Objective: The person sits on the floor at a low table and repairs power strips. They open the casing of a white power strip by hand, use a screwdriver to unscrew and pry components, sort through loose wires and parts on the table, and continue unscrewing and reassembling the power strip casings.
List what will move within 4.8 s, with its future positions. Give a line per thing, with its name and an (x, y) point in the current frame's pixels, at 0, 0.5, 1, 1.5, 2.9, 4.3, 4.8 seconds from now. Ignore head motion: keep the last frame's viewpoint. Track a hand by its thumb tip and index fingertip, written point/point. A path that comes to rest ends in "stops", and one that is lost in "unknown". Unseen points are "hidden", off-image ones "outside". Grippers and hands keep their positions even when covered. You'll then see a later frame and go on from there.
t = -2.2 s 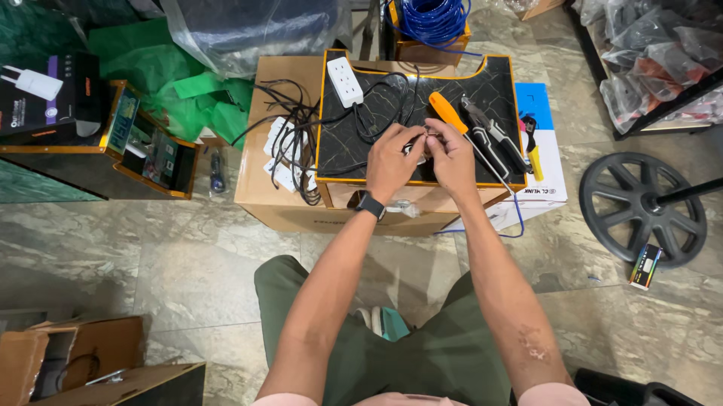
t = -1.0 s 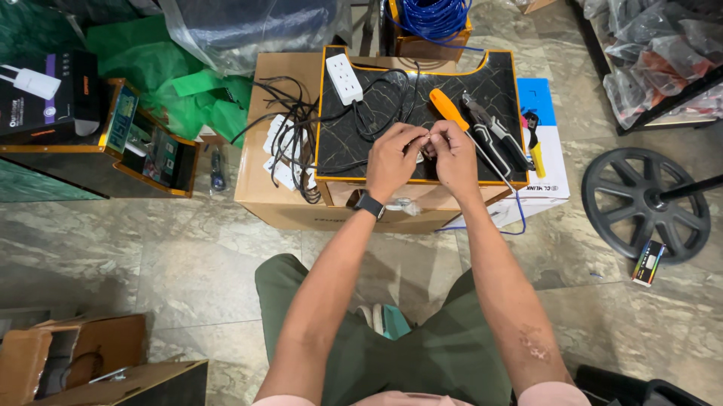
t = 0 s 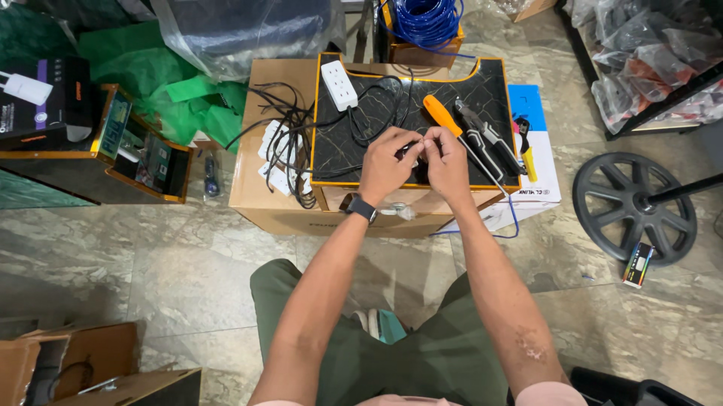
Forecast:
orange-handled screwdriver: (458, 134) (456, 130) (470, 95) (467, 72) (457, 83) (480, 85) (426, 118)
right hand: (427, 140)/(426, 142) (457, 120)/(465, 112) (465, 99)/(468, 92) (464, 72)/(469, 52) (430, 105)/(440, 107) (459, 105)/(454, 102) (424, 136)/(429, 133)

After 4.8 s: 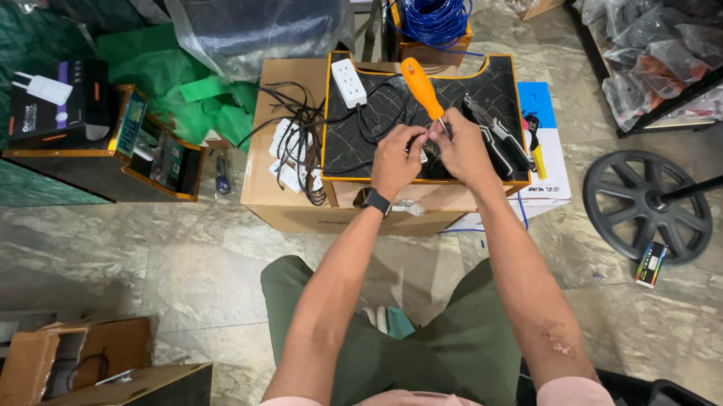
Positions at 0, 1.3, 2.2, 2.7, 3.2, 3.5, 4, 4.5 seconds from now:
orange-handled screwdriver: (436, 115) (452, 118) stops
black power strip cord: (401, 115) (377, 104) (401, 112) stops
left hand: (424, 136)/(424, 131) (398, 121)/(396, 110) (420, 135)/(419, 124) (418, 135)/(424, 122) (417, 136)/(423, 125) (414, 133)/(419, 124) (411, 131)/(415, 121) (415, 127)/(410, 122)
right hand: (433, 133)/(439, 130) (416, 146)/(423, 127) (436, 126)/(430, 124) (438, 125)/(433, 121) (438, 130)/(433, 129) (436, 132)/(431, 131) (432, 135)/(428, 133) (429, 140)/(429, 135)

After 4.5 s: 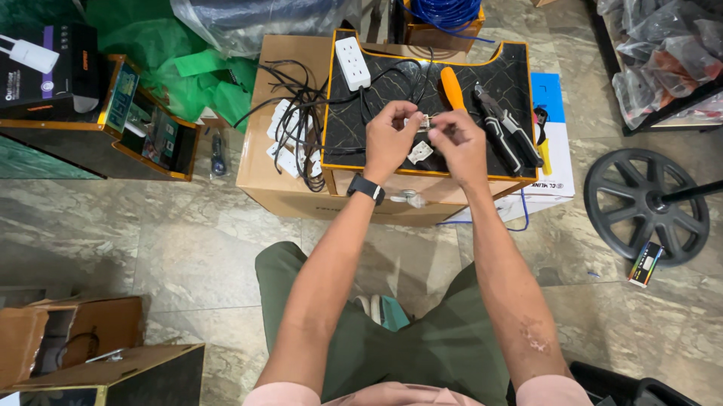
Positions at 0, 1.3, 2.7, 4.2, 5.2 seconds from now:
white plug body: (423, 122) (418, 126) (432, 124) (431, 122) (421, 107)
white plug cover: (420, 152) (420, 152) (420, 152) (420, 152) (435, 137)
right hand: (433, 130)/(433, 124) (433, 129)/(426, 125) (440, 113)/(438, 117) (445, 111)/(441, 106) (430, 141)/(430, 129)

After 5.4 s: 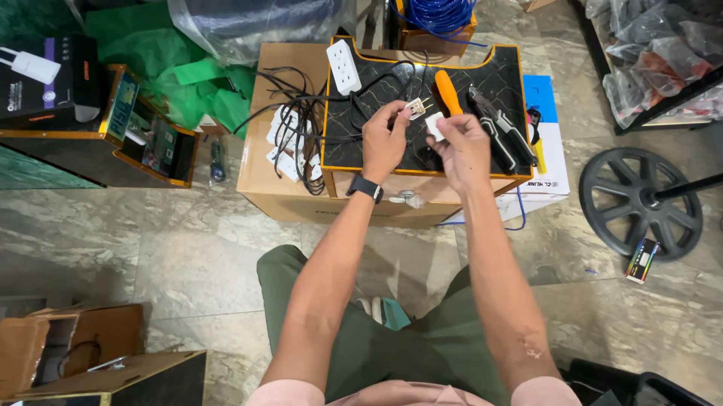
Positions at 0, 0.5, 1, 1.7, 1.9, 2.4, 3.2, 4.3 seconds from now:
white plug body: (415, 109) (417, 112) (419, 115) (424, 119) (425, 121) (425, 123) (423, 115) (431, 121)
white plug cover: (436, 126) (419, 119) (421, 122) hidden hidden hidden (456, 120) (432, 124)
left hand: (409, 110)/(407, 107) (408, 113)/(407, 103) (413, 116)/(415, 110) (416, 118)/(418, 116) (417, 119)/(418, 118) (418, 120)/(417, 119) (416, 115)/(415, 112) (420, 125)/(423, 112)
right hand: (442, 121)/(446, 119) (426, 122)/(435, 113) (427, 124)/(436, 114) (438, 115)/(436, 108) (438, 115)/(435, 110) (435, 114)/(433, 113) (443, 122)/(452, 107) (430, 126)/(442, 123)

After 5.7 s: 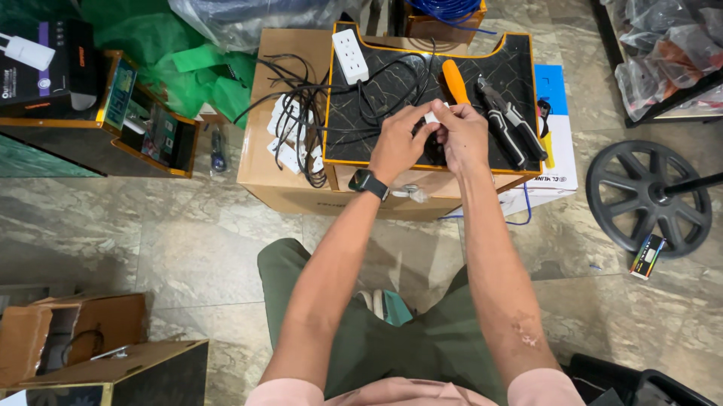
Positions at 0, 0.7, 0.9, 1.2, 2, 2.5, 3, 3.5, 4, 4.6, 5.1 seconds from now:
white plug body: (434, 116) (433, 115) (436, 117) (436, 118) (425, 106) (431, 113) (445, 127) (441, 122) (440, 120) (422, 108) (428, 108)
white plug cover: (434, 117) (433, 116) (436, 118) (436, 119) (425, 106) (431, 113) (445, 127) (441, 122) (440, 120) (422, 108) (428, 108)
left hand: (434, 125)/(435, 103) (429, 128)/(428, 98) (425, 126)/(429, 108) (436, 134)/(434, 107) (418, 112)/(417, 97) (422, 118)/(425, 103) (428, 131)/(438, 120) (424, 128)/(433, 119) (421, 128)/(431, 121) (417, 112)/(414, 96) (422, 109)/(410, 93)
right hand: (441, 100)/(444, 112) (445, 102)/(443, 114) (444, 104)/(443, 117) (445, 104)/(446, 115) (435, 144)/(433, 141) (452, 102)/(449, 102) (446, 116)/(444, 117) (455, 124)/(444, 113) (441, 131)/(440, 115) (452, 119)/(453, 111) (447, 119)/(446, 114)

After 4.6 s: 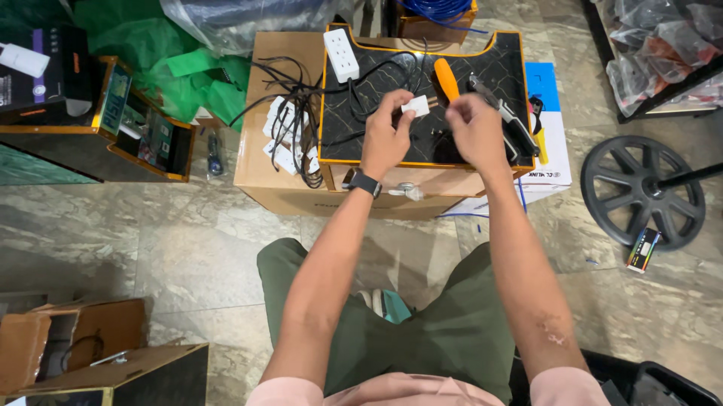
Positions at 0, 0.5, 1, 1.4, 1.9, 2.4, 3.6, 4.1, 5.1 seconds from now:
orange-handled screwdriver: (455, 99) (455, 99) (455, 99) (455, 99) (455, 99) (494, 45) (451, 48) (461, 42) (470, 43)
left hand: (411, 111)/(408, 95) (416, 108)/(404, 93) (415, 109)/(406, 98) (415, 112)/(408, 102) (417, 109)/(410, 107) (416, 109)/(412, 110) (417, 106)/(418, 111) stops
right hand: (446, 117)/(447, 109) (441, 117)/(440, 113) (424, 114)/(432, 99) (423, 114)/(431, 106) (456, 120)/(469, 111) (474, 65)/(469, 62) (437, 80)/(433, 78) (439, 78)/(438, 73) (443, 56)/(463, 31)

